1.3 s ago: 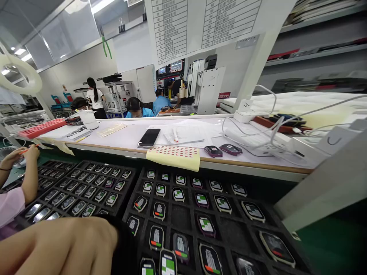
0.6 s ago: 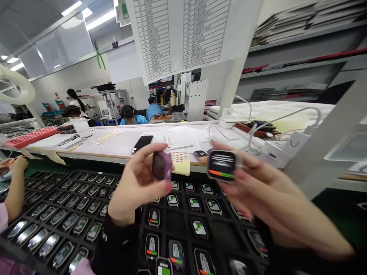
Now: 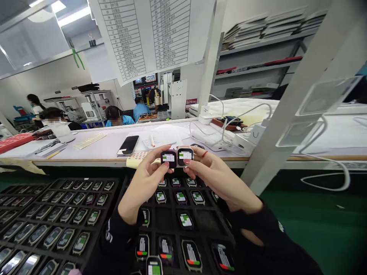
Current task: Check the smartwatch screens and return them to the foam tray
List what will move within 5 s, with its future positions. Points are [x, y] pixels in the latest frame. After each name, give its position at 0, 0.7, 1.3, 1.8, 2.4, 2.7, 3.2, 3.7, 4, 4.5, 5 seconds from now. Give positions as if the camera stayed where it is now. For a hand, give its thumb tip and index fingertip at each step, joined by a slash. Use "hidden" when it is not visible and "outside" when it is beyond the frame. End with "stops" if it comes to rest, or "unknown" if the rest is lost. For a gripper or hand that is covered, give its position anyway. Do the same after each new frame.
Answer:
purple smartwatch: [169, 159] [165, 156] [164, 156] [162, 155] [161, 155] [161, 155] [161, 158] [171, 177] [165, 217] stops
gold smartwatch: [185, 157] [188, 155] [187, 157] [183, 156] [184, 156] [185, 156] [187, 156] [192, 155] [197, 158] [186, 163] [179, 162]
left hand: [170, 161]/[171, 146] [167, 161]/[166, 145] [167, 161]/[166, 144] [168, 161]/[164, 144] [166, 158]/[162, 143] [167, 160]/[163, 145] [166, 158]/[164, 148] [176, 191]/[174, 169] [171, 230]/[169, 210] [193, 179]/[177, 146] [188, 173]/[178, 153]
right hand: [180, 158]/[177, 152] [192, 144]/[181, 148] [192, 146]/[181, 150] [184, 158]/[177, 149] [189, 150]/[181, 150] [190, 149]/[181, 150] [191, 149]/[181, 149] [195, 152]/[185, 147] [193, 173]/[184, 145] [184, 174]/[173, 151] [184, 173]/[175, 147]

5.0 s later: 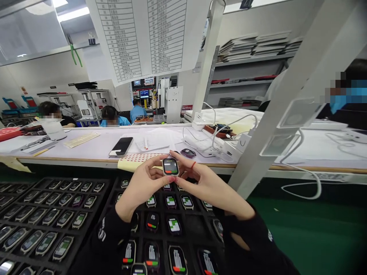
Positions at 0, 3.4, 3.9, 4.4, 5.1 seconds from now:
gold smartwatch: [170, 167] [131, 149] [140, 153] [150, 157] [172, 169]
left hand: [178, 178]/[170, 157] [137, 158]/[129, 141] [147, 162]/[139, 144] [156, 164]/[149, 149] [178, 180]/[172, 158]

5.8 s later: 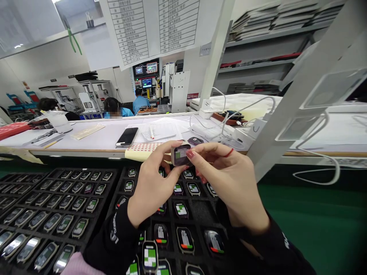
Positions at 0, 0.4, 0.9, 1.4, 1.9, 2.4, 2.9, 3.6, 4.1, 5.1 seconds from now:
gold smartwatch: [182, 155] [182, 156] [183, 156] [180, 154] [181, 154] [182, 154] [182, 154] [176, 150] [170, 147] [171, 147]
left hand: [185, 166]/[183, 145] [184, 166]/[182, 145] [190, 169]/[184, 145] [185, 166]/[179, 141] [183, 164]/[183, 142] [182, 164]/[183, 142] [183, 164]/[184, 142] [181, 161]/[177, 139] [174, 156]/[172, 136] [174, 156]/[171, 136]
right hand: [185, 151]/[189, 156] [187, 151]/[192, 155] [201, 152]/[201, 157] [195, 150]/[185, 145] [184, 157]/[173, 145] [185, 158]/[173, 146] [184, 154]/[173, 146] [191, 144]/[175, 146] [179, 156]/[170, 142] [177, 156]/[169, 142]

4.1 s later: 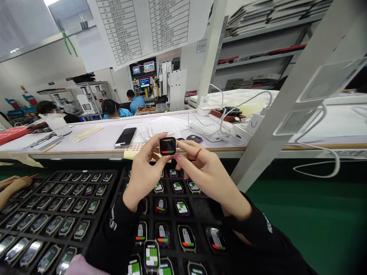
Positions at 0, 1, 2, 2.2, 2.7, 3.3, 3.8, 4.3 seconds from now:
gold smartwatch: [167, 146] [168, 146] [131, 134] [132, 135] [133, 135] [147, 140] [178, 151] [183, 155]
left hand: [171, 155]/[168, 135] [172, 155]/[168, 135] [141, 141]/[128, 125] [142, 141]/[128, 125] [142, 141]/[130, 127] [154, 145]/[145, 130] [185, 163]/[178, 140] [185, 165]/[185, 142]
right hand: [176, 155]/[167, 141] [174, 155]/[166, 141] [178, 152]/[168, 140] [178, 152]/[168, 140] [176, 153]/[167, 142] [177, 152]/[168, 141] [189, 141]/[179, 135] [181, 154]/[171, 151]

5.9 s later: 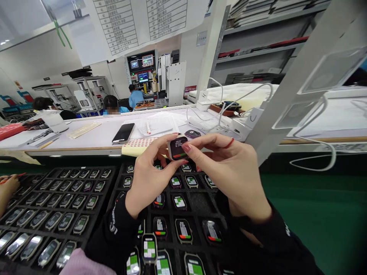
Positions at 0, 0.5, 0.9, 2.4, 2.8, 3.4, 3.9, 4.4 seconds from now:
gold smartwatch: [179, 147] [179, 148] [179, 148] [181, 151] [181, 151] [181, 148] [196, 143] [199, 200]
left hand: [186, 160]/[178, 136] [185, 160]/[179, 136] [185, 160]/[180, 137] [181, 162]/[182, 136] [179, 162]/[182, 136] [179, 159]/[178, 136] [168, 155]/[168, 132] [177, 184]/[184, 177]
right hand: [181, 144]/[184, 148] [182, 147]/[185, 150] [182, 146]/[185, 150] [174, 147]/[173, 145] [176, 148]/[175, 144] [174, 148]/[179, 141] [188, 139]/[191, 136] [194, 198]/[199, 202]

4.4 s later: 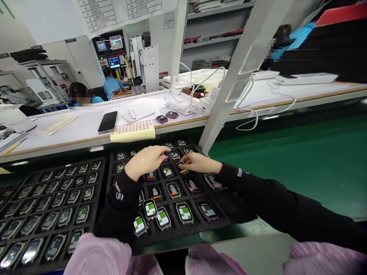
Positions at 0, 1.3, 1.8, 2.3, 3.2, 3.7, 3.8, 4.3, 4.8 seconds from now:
purple smartwatch: [167, 172] [167, 172] [166, 174] [164, 160] [175, 115] [171, 120] stops
silver smartwatch: [120, 167] [120, 167] [120, 167] [122, 168] [153, 111] [161, 116] [161, 116] [156, 116] [158, 118]
left hand: [165, 157]/[170, 151] [121, 165]/[117, 168] [122, 163]/[120, 163] [119, 164]/[122, 164] [152, 121]/[144, 109] [159, 129]/[157, 115] stops
right hand: [178, 167]/[182, 169] [163, 166]/[167, 172] [164, 166]/[163, 172] [162, 149]/[158, 158] [171, 117]/[161, 113] [165, 120]/[158, 117] [165, 122]/[158, 118] [166, 122]/[159, 118] [164, 122]/[160, 121]

